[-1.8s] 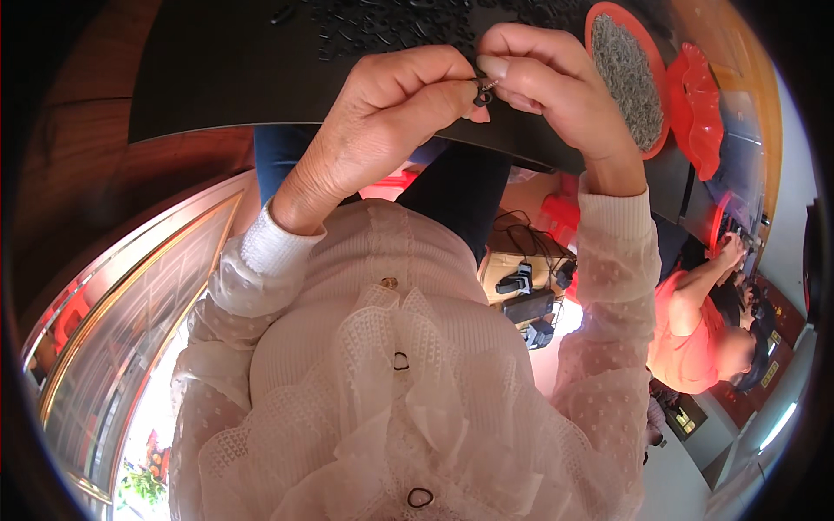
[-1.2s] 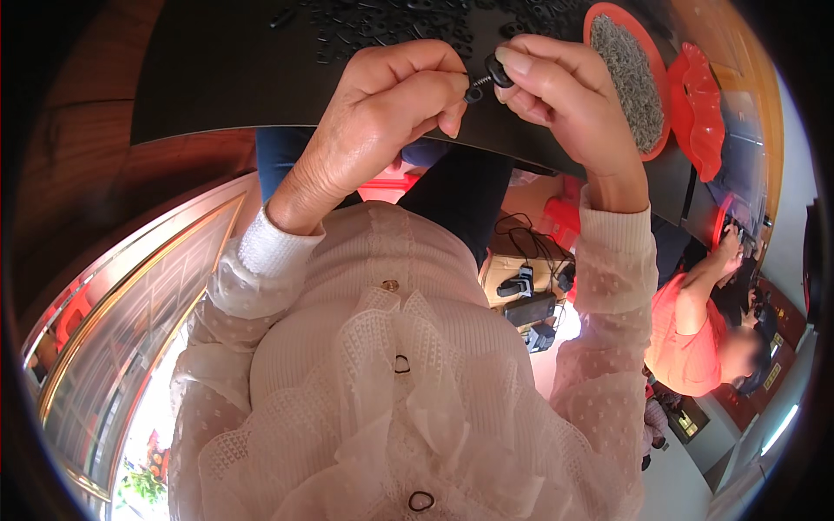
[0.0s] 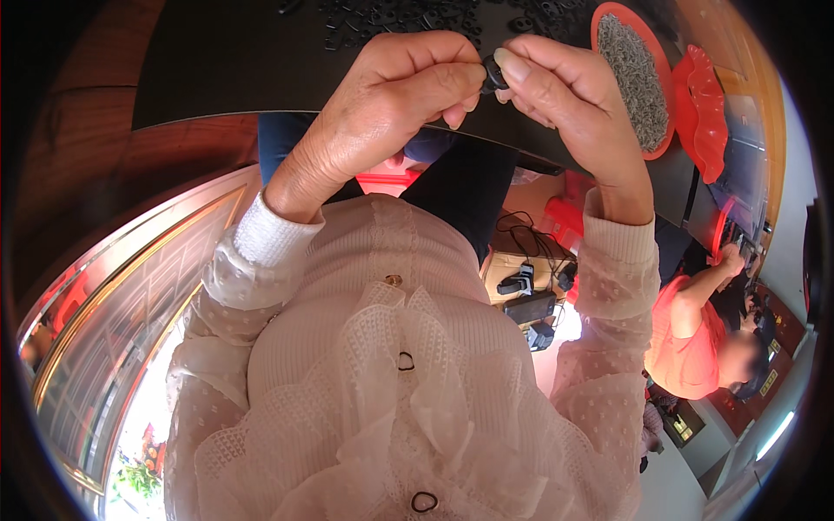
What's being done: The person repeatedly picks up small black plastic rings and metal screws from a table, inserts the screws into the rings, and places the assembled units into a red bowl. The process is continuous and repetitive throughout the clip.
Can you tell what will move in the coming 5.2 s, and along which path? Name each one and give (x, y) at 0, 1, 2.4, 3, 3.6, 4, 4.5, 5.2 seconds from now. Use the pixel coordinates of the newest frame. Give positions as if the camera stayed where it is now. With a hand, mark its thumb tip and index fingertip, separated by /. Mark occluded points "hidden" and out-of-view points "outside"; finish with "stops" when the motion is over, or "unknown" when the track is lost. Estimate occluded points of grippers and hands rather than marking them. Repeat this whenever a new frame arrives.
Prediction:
black oval plastic housing: (494, 73) (492, 84) (490, 100) (488, 101) (496, 76) (718, 116) hidden hidden
left hand: (472, 78)/(477, 93) (475, 65)/(471, 92) (456, 109)/(464, 106) (467, 98)/(466, 108) (483, 68)/(473, 101) (475, 82)/(468, 111) (472, 99)/(459, 121) (478, 100)/(464, 119)
right hand: (503, 63)/(511, 90) (470, 106)/(510, 81) (451, 131)/(506, 110) (457, 126)/(508, 109) (503, 87)/(522, 91) (718, 112)/(715, 114) (554, 17)/(551, 3) (510, 3)/outside

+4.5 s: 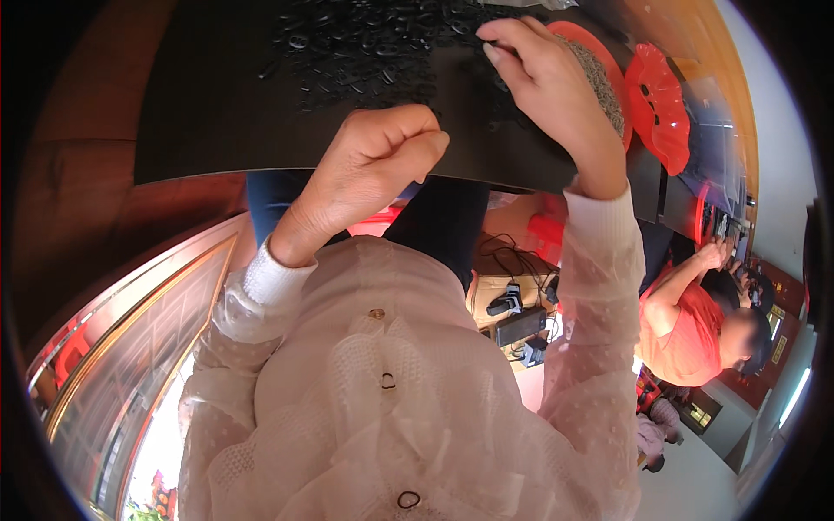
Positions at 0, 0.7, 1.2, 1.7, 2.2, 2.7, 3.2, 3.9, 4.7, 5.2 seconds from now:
small black plastic ring insert: hidden hidden hidden (446, 100) (427, 118) (451, 126) (449, 129) stops
left hand: (430, 143)/(421, 165) (435, 144)/(425, 163) (433, 142)/(424, 162) (433, 107)/(433, 125) (414, 106)/(417, 121) (445, 140)/(443, 121) (436, 141)/(432, 146) (434, 135)/(426, 161) (426, 130)/(431, 154) (430, 136)/(420, 153)
right hand: (499, 49)/(495, 35) (458, 43)/(456, 33) (473, 55)/(477, 46) (465, 109)/(461, 105) (436, 115)/(440, 128) (455, 101)/(454, 130) (449, 125)/(475, 137) (550, 78)/(553, 73) (568, 79)/(574, 74) (574, 92)/(581, 91)

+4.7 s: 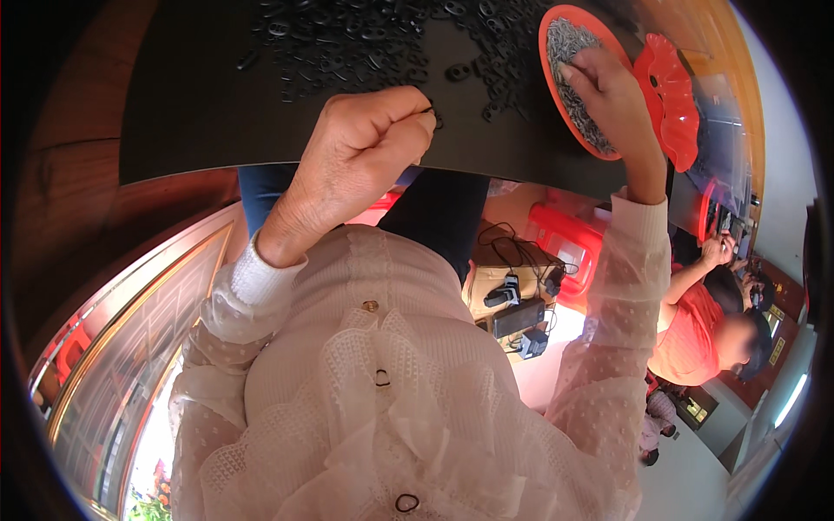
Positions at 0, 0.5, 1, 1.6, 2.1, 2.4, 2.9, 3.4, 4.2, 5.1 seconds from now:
small black plastic ring insert: (434, 116) (435, 119) (434, 115) (423, 104) (422, 94) (431, 107) (430, 127) (425, 115) (422, 117) (431, 124)
small metal spring: hidden hidden hidden (444, 113) (429, 111) (451, 99) (439, 118) (429, 112) (426, 114) (443, 116)
left hand: (416, 119)/(422, 145) (421, 126)/(410, 144) (417, 123)/(415, 141) (416, 103)/(420, 133) (415, 95)/(419, 125) (413, 107)/(426, 127) (409, 125)/(424, 136) (410, 118)/(419, 143) (406, 119)/(413, 145) (414, 119)/(414, 150)
right hand: (574, 67)/(581, 63) (581, 82)/(588, 81) (598, 80)/(600, 81) (459, 124)/(477, 116) (445, 127)/(459, 118) (458, 101)/(467, 103) (445, 112)/(456, 119) (435, 106)/(441, 117) (427, 112)/(438, 113) (487, 24)/(490, 15)

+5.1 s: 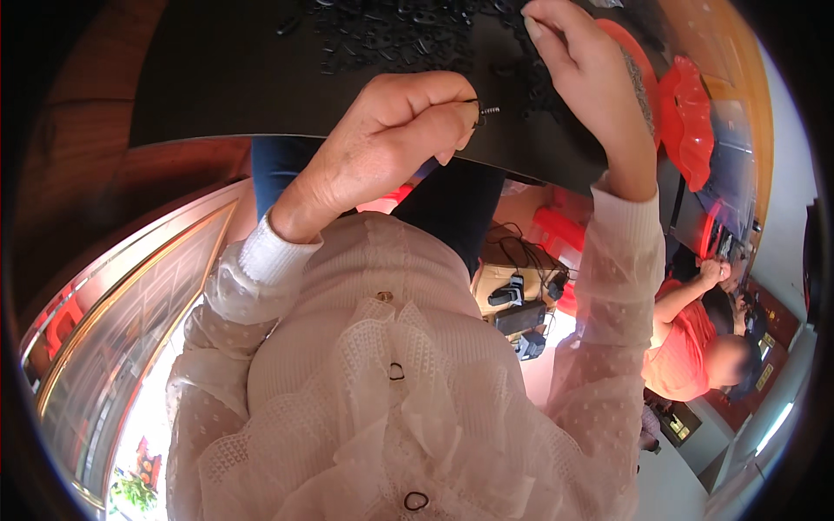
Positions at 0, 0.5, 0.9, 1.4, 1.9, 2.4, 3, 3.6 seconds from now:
black oval plastic housing: hidden hidden hidden hidden hidden (506, 25) (508, 77) (507, 115)
right hand: (535, 27)/(539, 19) (513, 30)/(522, 18) (510, 30)/(520, 21) (522, 33)/(519, 21) (519, 16)/(519, 0) (500, 28)/(500, 13) (501, 85)/(501, 84) (510, 90)/(503, 124)

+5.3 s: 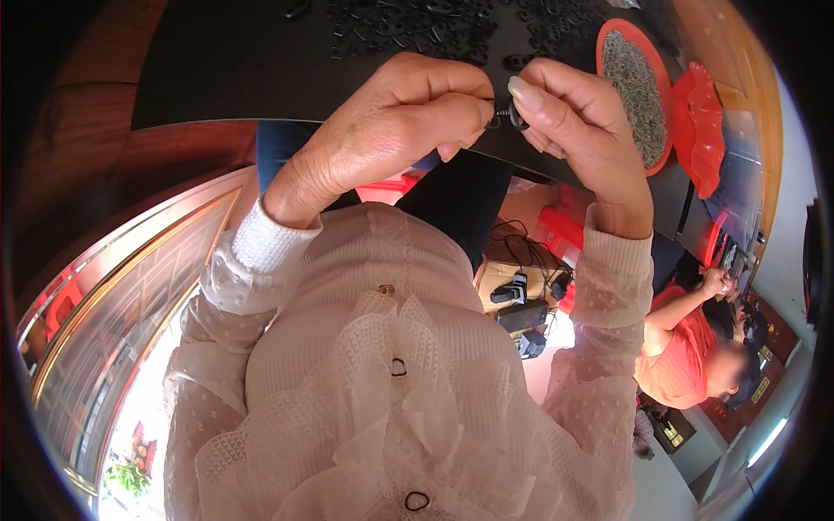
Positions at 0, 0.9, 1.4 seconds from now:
small black plastic ring insert: (494, 120) (493, 98) (497, 95)
black oval plastic housing: (517, 113) (503, 93) (508, 92)
left hand: (484, 110)/(472, 135) (488, 96)/(482, 124) (484, 93)/(472, 124)
right hand: (514, 89)/(524, 123) (493, 84)/(518, 102) (468, 120)/(514, 91)

